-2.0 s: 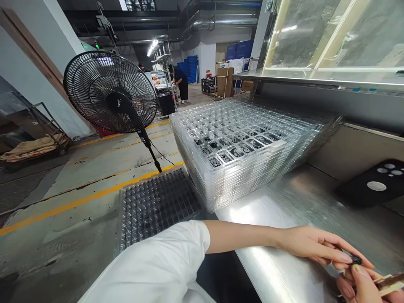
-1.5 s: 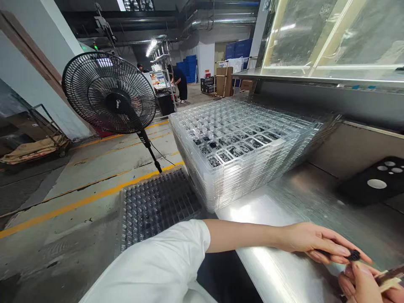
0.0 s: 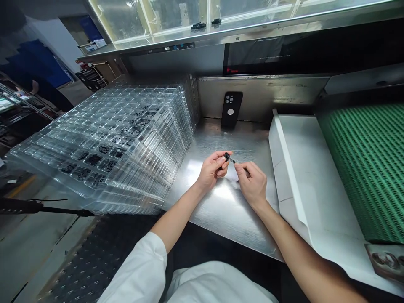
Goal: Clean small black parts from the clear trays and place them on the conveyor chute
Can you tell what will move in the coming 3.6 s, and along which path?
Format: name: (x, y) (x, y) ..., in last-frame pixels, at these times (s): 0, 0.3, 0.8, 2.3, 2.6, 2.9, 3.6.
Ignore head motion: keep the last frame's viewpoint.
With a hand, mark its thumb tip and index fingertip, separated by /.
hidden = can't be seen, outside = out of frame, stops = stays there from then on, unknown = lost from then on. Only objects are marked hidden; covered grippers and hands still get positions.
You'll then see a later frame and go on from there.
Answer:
small trimming knife: (239, 166) (238, 167) (239, 166) (242, 170) (251, 168) (252, 169) (238, 166)
small black plastic part: (226, 157) (227, 157) (226, 157) (235, 162) hidden hidden hidden
left hand: (228, 157)/(231, 154) (228, 157)/(231, 154) (228, 157)/(232, 154) (239, 165)/(236, 162) (234, 159)/(226, 162) (239, 164)/(228, 175) (82, 112)/(96, 121)
right hand: (236, 164)/(238, 174) (236, 164)/(238, 174) (236, 164)/(237, 174) (237, 165)/(236, 171) (246, 161)/(242, 167) (242, 164)/(240, 169) (231, 172)/(231, 170)

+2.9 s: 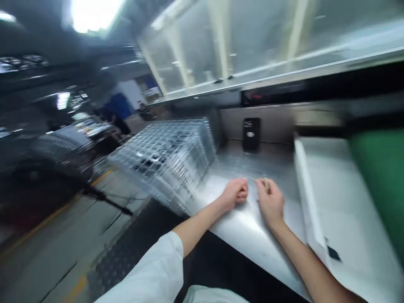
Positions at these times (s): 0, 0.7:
small trimming knife: (266, 185) (253, 183)
left hand: (249, 177)/(241, 189) (150, 137)/(154, 142)
right hand: (255, 180)/(255, 185) (246, 187)/(248, 187)

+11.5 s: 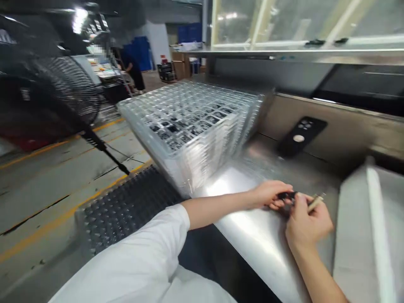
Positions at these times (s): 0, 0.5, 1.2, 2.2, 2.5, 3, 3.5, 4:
small trimming knife: (315, 203) (315, 198) (314, 201) (301, 200) (297, 199) stops
small black plastic part: (287, 196) (291, 194) (297, 195) (291, 182) stops
left hand: (294, 188)/(290, 195) (299, 192)/(300, 192) (301, 194)/(304, 195) (297, 181)/(297, 180) stops
right hand: (296, 193)/(296, 196) (300, 195)/(296, 195) (301, 194)/(300, 190) (302, 198)/(290, 199) (297, 195)/(287, 198) stops

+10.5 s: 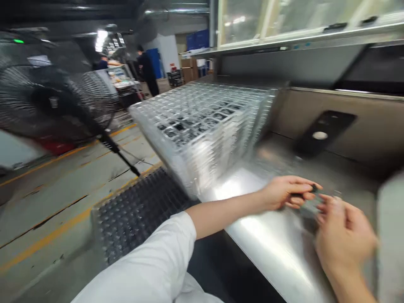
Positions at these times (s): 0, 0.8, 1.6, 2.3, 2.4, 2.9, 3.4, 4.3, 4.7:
small trimming knife: (331, 199) (325, 204) (328, 206) (328, 206) (325, 206) (325, 206) (331, 206) (355, 211) (355, 204)
left hand: (316, 192)/(329, 191) (323, 188)/(320, 183) (323, 186)/(321, 183) (321, 184)/(320, 182) (321, 184)/(319, 183) (321, 186)/(322, 183) (322, 186)/(323, 185) (341, 203)/(330, 203) (343, 191)/(325, 201)
right hand: (333, 201)/(319, 199) (321, 199)/(310, 207) (324, 200)/(312, 207) (324, 200)/(312, 208) (322, 199)/(311, 208) (325, 199)/(312, 208) (327, 199)/(315, 208) (339, 202)/(328, 209) (335, 205)/(326, 210)

